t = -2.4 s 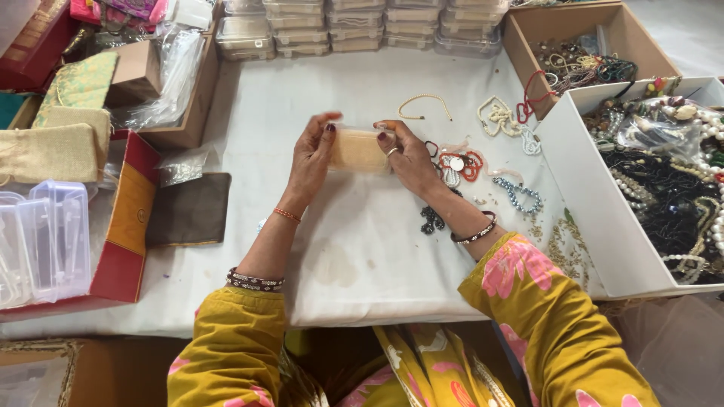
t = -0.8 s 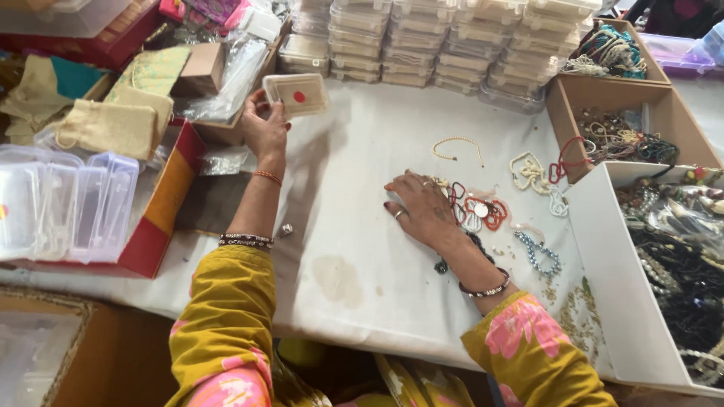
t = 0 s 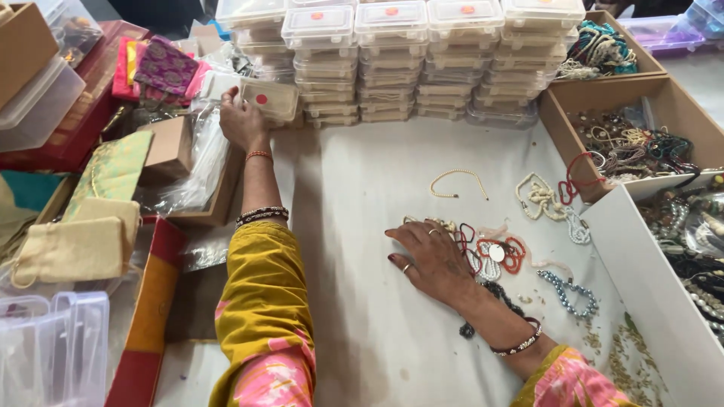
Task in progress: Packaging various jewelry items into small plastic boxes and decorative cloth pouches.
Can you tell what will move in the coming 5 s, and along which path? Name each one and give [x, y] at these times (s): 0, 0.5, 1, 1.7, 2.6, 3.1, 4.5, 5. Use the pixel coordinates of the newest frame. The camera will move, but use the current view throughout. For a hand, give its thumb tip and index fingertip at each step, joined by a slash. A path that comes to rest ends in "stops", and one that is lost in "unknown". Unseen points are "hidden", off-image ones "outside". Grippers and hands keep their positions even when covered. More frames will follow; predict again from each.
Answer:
beige drawstring cloth pouch: [74, 250] [74, 250] [74, 250] [74, 250] [74, 250] [74, 250] [80, 237] [211, 180]
beige drawstring cloth pouch: [109, 215] [109, 215] [109, 215] [109, 215] [109, 215] [109, 215] [85, 246] [226, 218]
left hand: [238, 101]/[231, 86] [286, 103]/[252, 84] [355, 157]/[350, 148] [368, 326]/[366, 285] outside outside [224, 217]/[159, 204] [278, 209]/[234, 181]
right hand: [392, 259]/[390, 233] [393, 252]/[390, 231] [404, 237]/[404, 223] [424, 230]/[422, 216] [406, 227]/[405, 215] [410, 228]/[409, 216] [409, 247]/[405, 233] [408, 252]/[404, 237]

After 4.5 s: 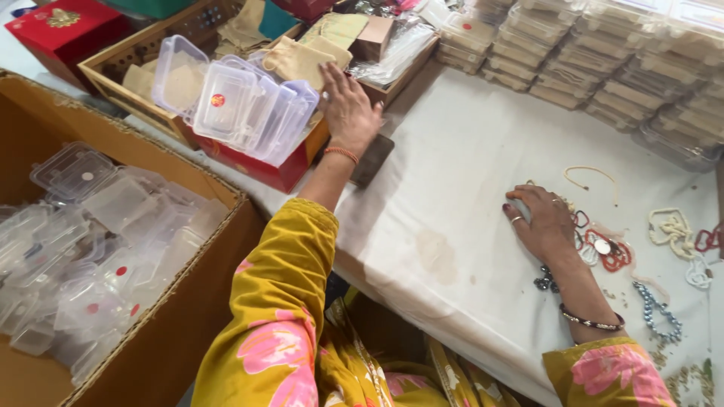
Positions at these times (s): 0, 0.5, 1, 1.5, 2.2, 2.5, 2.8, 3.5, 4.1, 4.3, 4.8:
beige drawstring cloth pouch: [299, 62] [410, 56] [443, 146] [441, 145] [441, 145] [441, 145] [441, 145] [441, 145] [433, 149] [444, 146] [513, 175]
beige drawstring cloth pouch: [326, 52] [455, 54] [480, 168] [494, 151] stops
cream bead necklace: [557, 200] [557, 200] [557, 200] [537, 202] [529, 196] [520, 198] [507, 200] [533, 209] [552, 205] [554, 206] [548, 205]
left hand: [381, 105]/[347, 71] [428, 115]/[412, 75] [439, 143]/[428, 141] [493, 176]/[496, 161] [526, 199]/[533, 181] [525, 167]/[545, 188] [514, 168]/[525, 190] [536, 190]/[546, 185] [449, 153]/[435, 139] [447, 144]/[445, 138] [496, 187]/[493, 186]
right hand: [508, 209]/[510, 197] [506, 211]/[509, 198] [503, 211]/[507, 199] [561, 195]/[558, 189] [533, 202]/[537, 186] [527, 196]/[531, 177] [505, 210]/[518, 179] [566, 187]/[521, 185] [552, 191]/[550, 184] [557, 191]/[555, 184] [546, 196]/[551, 184]

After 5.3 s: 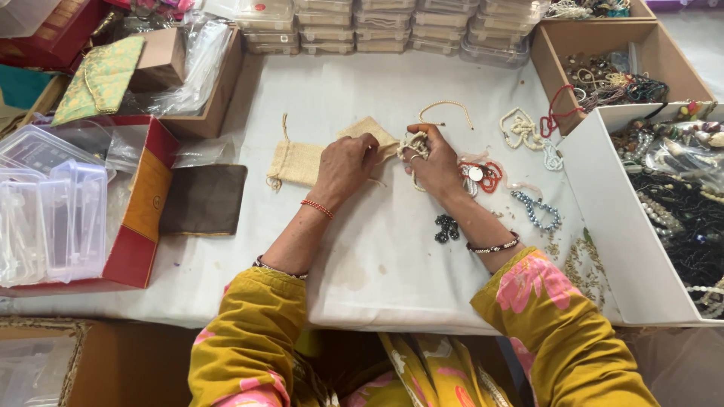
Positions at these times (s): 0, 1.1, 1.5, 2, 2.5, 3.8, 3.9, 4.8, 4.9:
beige drawstring cloth pouch: [371, 138] [364, 141] [366, 139] [377, 138] [356, 140] [379, 138] [383, 140] [375, 133] [381, 134]
cream bead necklace: [415, 149] [388, 155] [399, 152] [406, 170] [390, 173] [408, 169] [408, 172] hidden hidden
left hand: [380, 151]/[373, 149] [388, 164]/[382, 153] [386, 161]/[393, 134] [393, 168]/[401, 145] [379, 157]/[384, 134] [394, 166]/[403, 138] [398, 168]/[408, 146] [390, 161]/[395, 133] [396, 163]/[404, 138]
right hand: [405, 151]/[407, 130] [399, 159]/[386, 135] [393, 155]/[395, 137] [403, 156]/[416, 145] [390, 159]/[388, 147] [403, 153]/[408, 147] [405, 153]/[415, 149] [395, 156]/[400, 142] [405, 156]/[413, 138]

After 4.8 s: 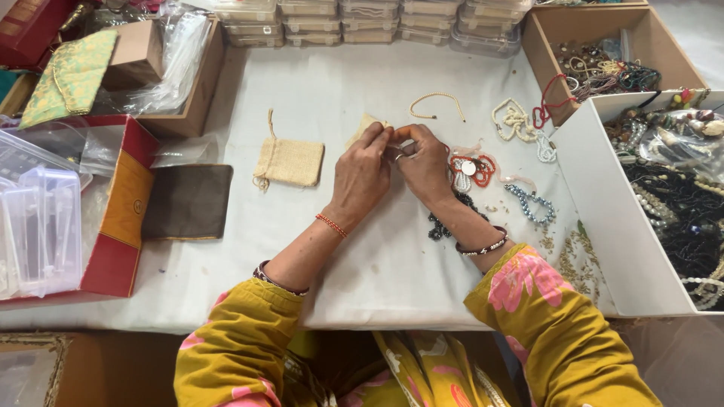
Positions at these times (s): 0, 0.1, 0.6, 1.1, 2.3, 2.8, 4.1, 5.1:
beige drawstring cloth pouch: [368, 128] [374, 128] [380, 130] [384, 148] [390, 141] [411, 120] [386, 145] [386, 148]
left hand: [383, 155]/[388, 127] [389, 157]/[397, 131] [374, 145]/[378, 115] [373, 143]/[396, 128] [380, 135]/[376, 110] [383, 135]/[364, 99] [380, 140]/[382, 131] [382, 138]/[387, 124]
right hand: [389, 150]/[393, 136] [399, 150]/[407, 131] [391, 148]/[395, 120] [399, 148]/[393, 127] [406, 126]/[403, 121] [422, 113]/[423, 109] [397, 140]/[405, 125] [397, 137]/[398, 127]

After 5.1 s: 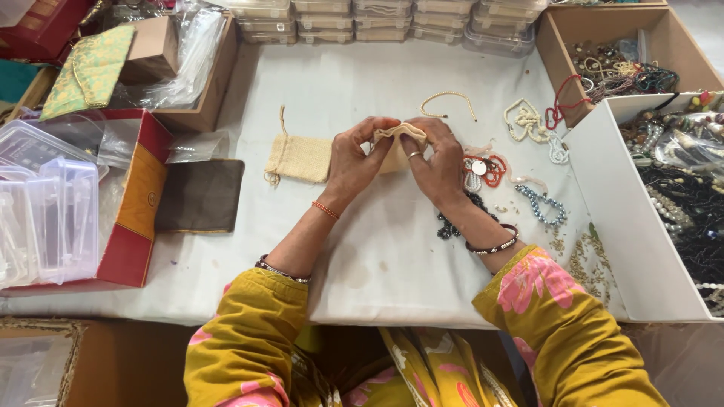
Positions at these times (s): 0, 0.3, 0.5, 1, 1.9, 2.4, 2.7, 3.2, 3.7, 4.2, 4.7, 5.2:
beige drawstring cloth pouch: [395, 147] [397, 141] [399, 137] [398, 144] [399, 147] [399, 150] [401, 155] [402, 151] [262, 105] [264, 113] [258, 126] [258, 126]
beige drawstring cloth pouch: [301, 157] [301, 157] [301, 157] [301, 157] [301, 157] [301, 157] [301, 157] [301, 157] [301, 157] [301, 157] [312, 156] [355, 128]
left hand: [390, 137]/[396, 123] [379, 125]/[371, 100] [385, 125]/[376, 102] [389, 133]/[389, 130] [391, 140]/[390, 141] [392, 138]/[395, 130] [386, 140]/[396, 133] [398, 142]/[396, 142] [256, 107]/[258, 100] [271, 107]/[264, 99] [306, 143]/[309, 136] [352, 128]/[332, 100]
right hand: [406, 136]/[407, 125] [404, 141]/[409, 132] [409, 136]/[414, 126] [407, 138]/[413, 131] [405, 137]/[403, 134] [408, 139]/[404, 131] [421, 155]/[409, 135] [421, 146]/[415, 118] [399, 142]/[404, 126] [394, 147]/[394, 144] [393, 146]/[392, 146] [395, 144]/[395, 138]

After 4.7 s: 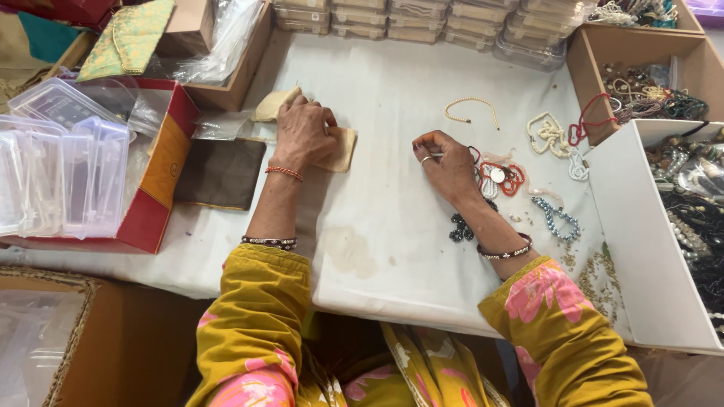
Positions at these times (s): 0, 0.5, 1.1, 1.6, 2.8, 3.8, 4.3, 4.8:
beige drawstring cloth pouch: [336, 148] [382, 124] [388, 126] [403, 135] [412, 151] stops
black bead necklace: [462, 226] [462, 226] [462, 226] [462, 226] [479, 211] [430, 137] [424, 155] [416, 164]
left hand: [329, 135]/[333, 128] [377, 124]/[360, 95] [375, 153]/[379, 144] [415, 163]/[416, 153] [429, 195]/[433, 192] [398, 119]/[401, 117] [408, 127]/[424, 148] [403, 122]/[422, 143]
right hand: [417, 147]/[415, 146] [419, 144]/[419, 138] [504, 133]/[510, 119] [496, 170]/[490, 165] [471, 145]/[461, 135] [433, 146]/[434, 133] [436, 134]/[435, 124] [403, 177]/[392, 160]

